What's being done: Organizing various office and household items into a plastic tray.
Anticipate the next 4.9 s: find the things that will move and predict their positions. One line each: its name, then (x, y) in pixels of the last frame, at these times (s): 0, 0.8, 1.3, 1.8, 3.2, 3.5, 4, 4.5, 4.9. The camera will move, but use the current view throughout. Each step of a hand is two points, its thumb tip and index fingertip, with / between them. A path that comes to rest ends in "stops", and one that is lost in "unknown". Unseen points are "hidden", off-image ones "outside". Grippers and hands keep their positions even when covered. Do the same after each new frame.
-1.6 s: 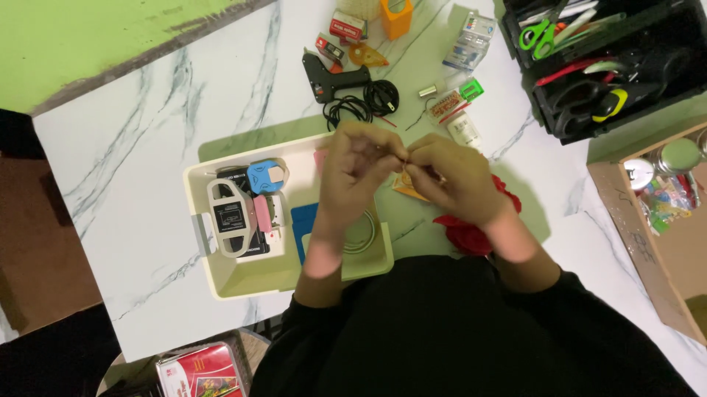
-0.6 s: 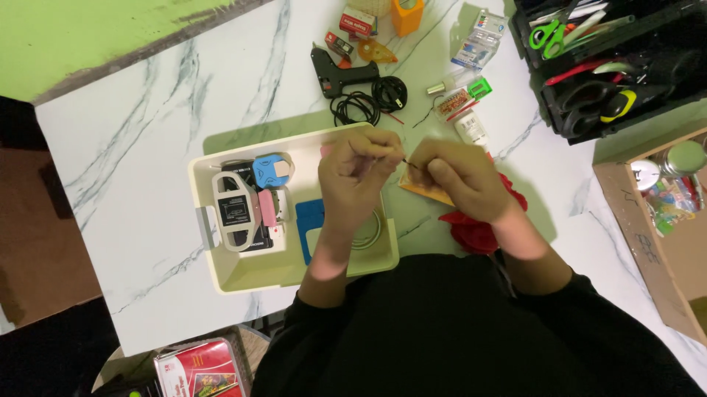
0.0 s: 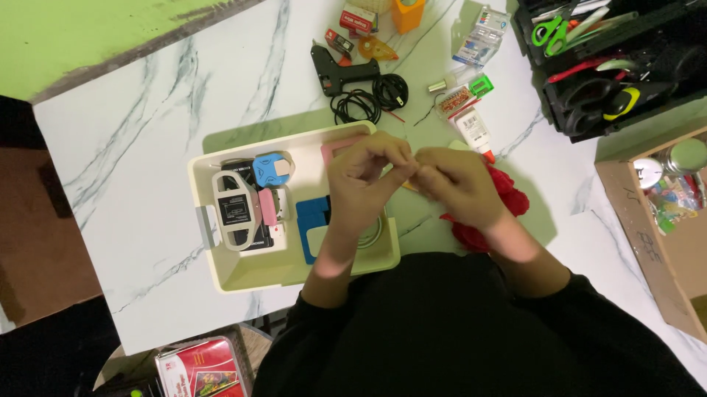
black twist tie: (414, 163) (402, 168) (413, 170) (403, 191) (406, 210) (422, 204) (430, 191) (417, 197) (403, 179)
left hand: (411, 168)/(401, 160) (403, 172)/(406, 160) (399, 162)/(397, 157) (414, 193)/(412, 185) (426, 215)/(420, 202) (427, 205)/(414, 192) (431, 191)/(420, 183) (423, 195)/(414, 187) (402, 179)/(398, 173)
right hand: (428, 168)/(420, 186) (436, 163)/(442, 189) (424, 183)/(432, 183) (437, 181)/(436, 211) (442, 197)/(452, 229) (440, 197)/(444, 214) (434, 190)/(440, 184) (431, 191)/(446, 217) (417, 187)/(419, 184)

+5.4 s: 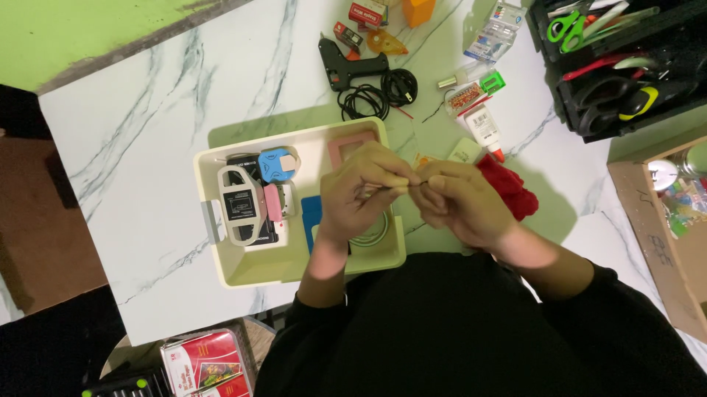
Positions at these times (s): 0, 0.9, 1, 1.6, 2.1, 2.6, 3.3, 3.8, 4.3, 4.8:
black twist tie: (411, 185) (415, 203) (415, 204) (440, 186) (412, 188) (422, 194) (431, 181) (393, 179) (407, 127) (424, 107)
left hand: (407, 187)/(397, 181) (424, 208)/(417, 196) (426, 210)/(417, 198) (434, 190)/(432, 178) (432, 194)/(434, 182) (439, 195)/(434, 186) (430, 184)/(430, 167) (392, 180)/(393, 170) (358, 122)/(362, 112) (396, 95)/(404, 71)
right hand: (433, 180)/(446, 206) (440, 195)/(447, 219) (439, 199)/(438, 215) (442, 182)/(450, 182) (449, 179)/(431, 193) (448, 195)/(448, 193) (454, 183)/(448, 195) (412, 179)/(416, 189) (406, 136)/(411, 135) (436, 119)/(440, 117)

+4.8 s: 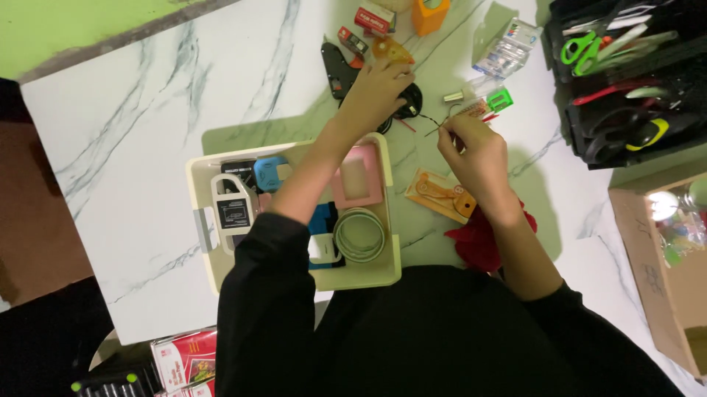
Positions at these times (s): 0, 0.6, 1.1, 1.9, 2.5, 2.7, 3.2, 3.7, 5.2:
black hot glue gun with coiled cord: (340, 73) (355, 67) (421, 89) (451, 54) (428, 81) (430, 92) (442, 114) (440, 122) (448, 128)
black twist tie: (431, 119) (446, 111) (452, 75) (451, 50) (442, 47) (434, 51) (435, 41) (445, 46) (433, 75)
left hand: (402, 102)/(412, 79) (410, 88)/(422, 61) (429, 49)/(425, 12) (444, 50)/(431, 18) (414, 42)/(430, 25) (420, 33)/(425, 27) (427, 39)/(424, 33) (432, 48)/(440, 48) (424, 80)/(424, 76)
right hand: (442, 131)/(446, 130) (462, 128)/(468, 130) (456, 87)/(465, 102) (448, 56)/(452, 69) (455, 50)/(442, 67) (447, 57)/(437, 76) (443, 67)/(455, 64) (442, 68)/(455, 71) (443, 88)/(441, 74)

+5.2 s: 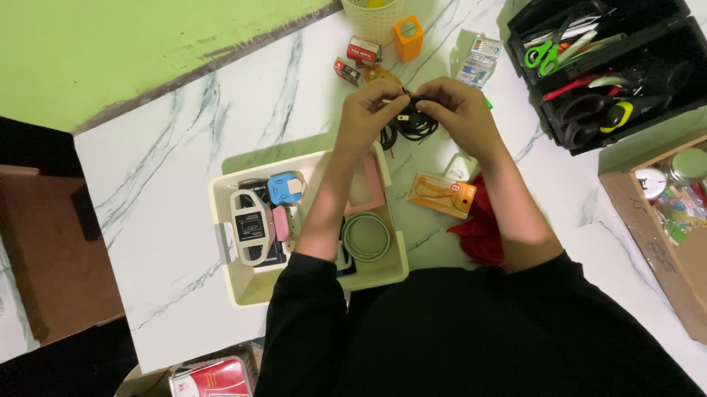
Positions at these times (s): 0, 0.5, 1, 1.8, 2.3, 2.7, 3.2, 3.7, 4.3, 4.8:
black hot glue gun with coiled cord: (412, 124) (418, 150) (415, 146) (438, 208) (424, 141) (420, 174) (446, 173) (443, 171) (448, 182) (428, 160)
black twist tie: (411, 96) (419, 106) (412, 104) (413, 118) (408, 105) (424, 113) (427, 117) (426, 114) (427, 127) (427, 114)
left hand: (404, 101)/(403, 98) (411, 112)/(415, 108) (407, 110)/(407, 105) (411, 123)/(412, 118) (404, 109)/(402, 103) (421, 120)/(421, 113) (425, 125)/(425, 119) (419, 120)/(421, 116) (419, 128)/(421, 124) (420, 119)/(420, 113)
right hand: (421, 105)/(418, 94) (426, 108)/(416, 107) (449, 102)/(426, 101) (424, 110)/(410, 141) (463, 106)/(419, 110) (461, 94)/(441, 97) (470, 100)/(437, 109) (439, 128)/(439, 113) (436, 128)/(421, 145) (439, 135)/(432, 122)

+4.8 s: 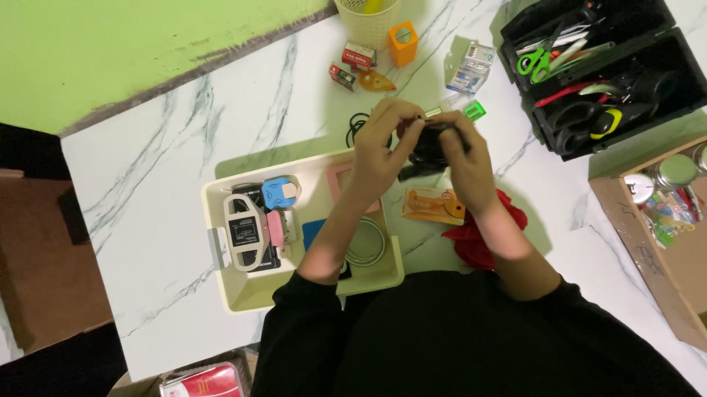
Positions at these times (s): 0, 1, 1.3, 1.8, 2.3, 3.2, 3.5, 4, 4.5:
black hot glue gun with coiled cord: (425, 164) (441, 184) (420, 192) (448, 194) (461, 174) (444, 202) (457, 158) (457, 160) (435, 219)
black twist tie: (425, 119) (428, 142) (430, 152) (432, 156) (424, 148) (432, 156) (425, 153) (422, 159) (428, 157)
left hand: (418, 124)/(418, 118) (421, 147)/(419, 137) (426, 159)/(423, 151) (429, 163)/(428, 138) (418, 156)/(420, 149) (424, 161)/(429, 154) (416, 154)/(422, 145) (411, 164)/(411, 155) (404, 167)/(421, 147)
right hand: (437, 140)/(430, 126) (444, 155)/(451, 141) (459, 130)/(443, 137) (464, 138)/(460, 136) (443, 173)/(468, 163) (456, 134)/(444, 136) (467, 148)/(477, 145) (460, 159)/(479, 148) (455, 134)/(440, 140)

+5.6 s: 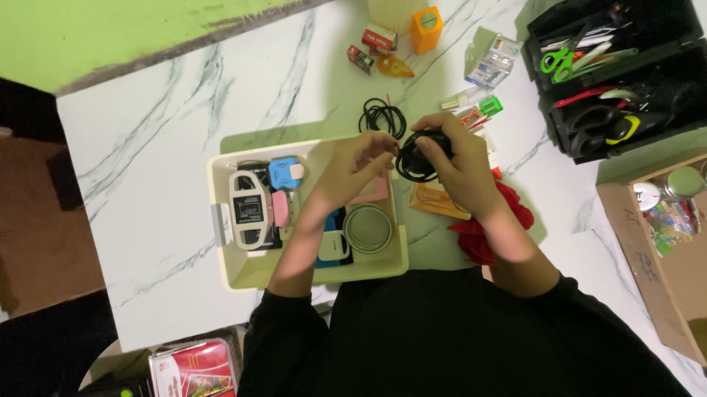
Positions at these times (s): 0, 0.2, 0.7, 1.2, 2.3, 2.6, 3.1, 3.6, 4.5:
black hot glue gun with coiled cord: (424, 159) (413, 173) (338, 174) (303, 176) (315, 175) (319, 173) (316, 170) (306, 236) (330, 205)
left hand: (387, 157)/(393, 145) (381, 172)/(379, 148) (325, 181)/(329, 161) (292, 192)/(295, 184) (312, 193)/(300, 179) (305, 199)/(295, 181) (310, 200)/(306, 186) (301, 175)/(291, 151) (321, 160)/(312, 146)
right hand: (419, 142)/(420, 128) (416, 128)/(405, 122) (389, 88)/(358, 106) (311, 175)/(294, 150) (318, 170)/(315, 157) (316, 166)/(314, 150) (318, 163)/(312, 139) (325, 238)/(295, 225) (320, 237)/(299, 234)

